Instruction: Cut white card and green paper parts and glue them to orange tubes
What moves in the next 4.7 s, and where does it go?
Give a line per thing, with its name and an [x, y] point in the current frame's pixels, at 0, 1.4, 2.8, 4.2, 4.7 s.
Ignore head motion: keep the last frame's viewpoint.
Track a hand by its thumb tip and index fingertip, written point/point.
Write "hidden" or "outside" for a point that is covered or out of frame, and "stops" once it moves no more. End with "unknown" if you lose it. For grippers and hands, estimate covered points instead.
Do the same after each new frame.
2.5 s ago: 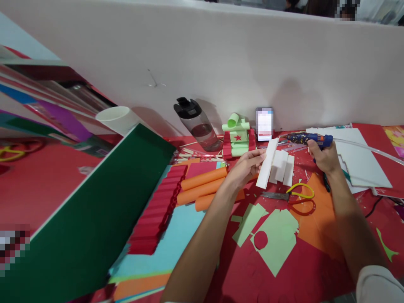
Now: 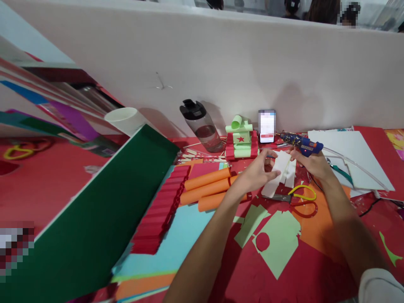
white card strip: [276, 174] [267, 163] stops
blue hot glue gun: [304, 145] [305, 142] [312, 136] [309, 138] [301, 142]
left hand: [282, 174]/[276, 159] [273, 161]/[263, 150] [270, 158]/[261, 149] stops
right hand: [288, 151]/[290, 153] [300, 142]/[304, 159] [339, 134]/[309, 130] [328, 131]/[311, 130] [298, 145]/[305, 155]

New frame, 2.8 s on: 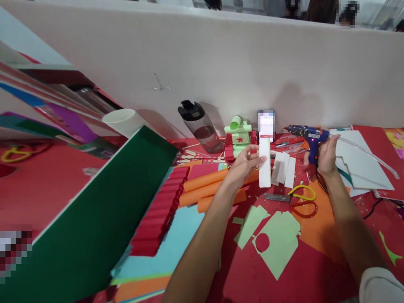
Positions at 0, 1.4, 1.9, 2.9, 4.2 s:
blue hot glue gun: [311, 136] [308, 138] [300, 142] [302, 142] [299, 147]
right hand: [337, 134]/[308, 130] [326, 131]/[310, 130] [297, 145]/[304, 155] [300, 142]/[302, 157] [298, 148]/[301, 161]

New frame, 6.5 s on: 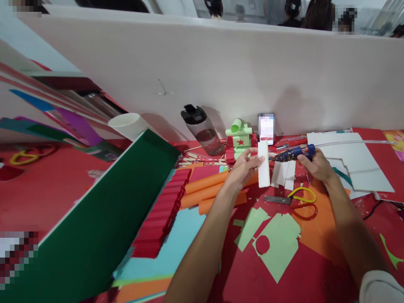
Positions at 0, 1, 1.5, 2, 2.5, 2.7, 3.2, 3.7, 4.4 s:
white card strip: [263, 164] [262, 163] [261, 162] [261, 162] [260, 160] [259, 159] [257, 155] stops
blue hot glue gun: [297, 154] [294, 159] [294, 162] [295, 162] [297, 164] [298, 161] [306, 148] [294, 155] [287, 162]
left hand: [267, 159]/[258, 151] [265, 157]/[257, 150] [264, 157]/[256, 149] [264, 156]/[255, 149] [262, 156]/[254, 149] [261, 155]/[252, 149] [258, 151]/[249, 147] stops
right hand: [295, 155]/[301, 163] [294, 159]/[302, 166] [293, 163]/[301, 168] [293, 162]/[301, 169] [296, 168]/[296, 170] [296, 171]/[295, 168] [304, 159]/[302, 155] [294, 165]/[302, 169] [286, 171]/[292, 172]

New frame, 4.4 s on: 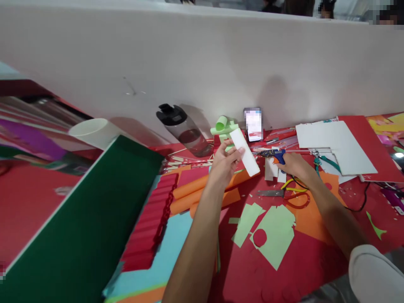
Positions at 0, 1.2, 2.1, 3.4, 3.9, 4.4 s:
white card strip: [245, 152] [267, 135] [289, 140] [276, 151] [271, 153] [270, 153]
blue hot glue gun: [276, 156] [278, 165] stops
orange paper tube: [240, 178] [240, 178] [246, 166] [251, 167] stops
left hand: [244, 149]/[234, 143] [245, 147]/[240, 138] [255, 171]/[254, 158] [261, 173]/[260, 156] [263, 173]/[262, 155] [263, 173]/[263, 154]
right hand: [277, 164]/[283, 164] [279, 140]/[281, 140] [298, 133]/[300, 134] [285, 143]/[286, 142] [271, 152]/[273, 152] [265, 155]/[266, 157]

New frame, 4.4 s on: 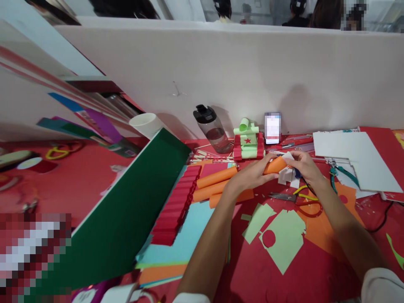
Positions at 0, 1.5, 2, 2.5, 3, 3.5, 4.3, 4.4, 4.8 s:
white card strip: [287, 157] [286, 161] [291, 157] [291, 156] [289, 153] [287, 151] [290, 148] [291, 146] [289, 157]
orange paper tube: [271, 167] [274, 170] [276, 165] [276, 165] [277, 166] [275, 159] [285, 162] stops
left hand: [279, 175]/[280, 158] [281, 180]/[279, 163] [271, 181]/[270, 161] [271, 178]/[270, 162] [273, 177]/[270, 162] [279, 168]/[276, 157] [286, 177]/[287, 166] [287, 177]/[288, 165] [289, 170]/[286, 168]
right hand: [282, 159]/[283, 160] [282, 163]/[284, 167] [288, 158]/[290, 162] [288, 158]/[290, 162] [288, 159]/[290, 163] [293, 152]/[292, 146] [283, 159]/[284, 152] [285, 155]/[286, 151] [284, 155]/[285, 153]

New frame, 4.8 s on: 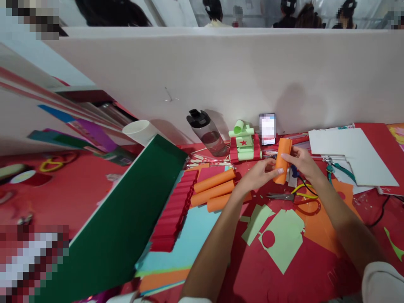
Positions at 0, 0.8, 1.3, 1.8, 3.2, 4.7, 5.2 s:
white card strip: [285, 157] [282, 179] [279, 175] [278, 172] [279, 168] hidden [292, 142]
orange paper tube: [283, 161] [287, 157] [289, 155] [288, 153] [290, 151] [293, 151] [286, 156]
left hand: [285, 170]/[282, 168] [283, 179]/[285, 165] [281, 170]/[288, 166] [276, 167]/[283, 164] [279, 164]/[286, 164] [277, 168]/[283, 167] [286, 170]/[287, 157]
right hand: [280, 155]/[281, 153] [287, 149]/[293, 139] [290, 147]/[298, 138] [292, 146]/[299, 138] [294, 144]/[301, 136] [296, 144]/[306, 136] [284, 164]/[293, 144]

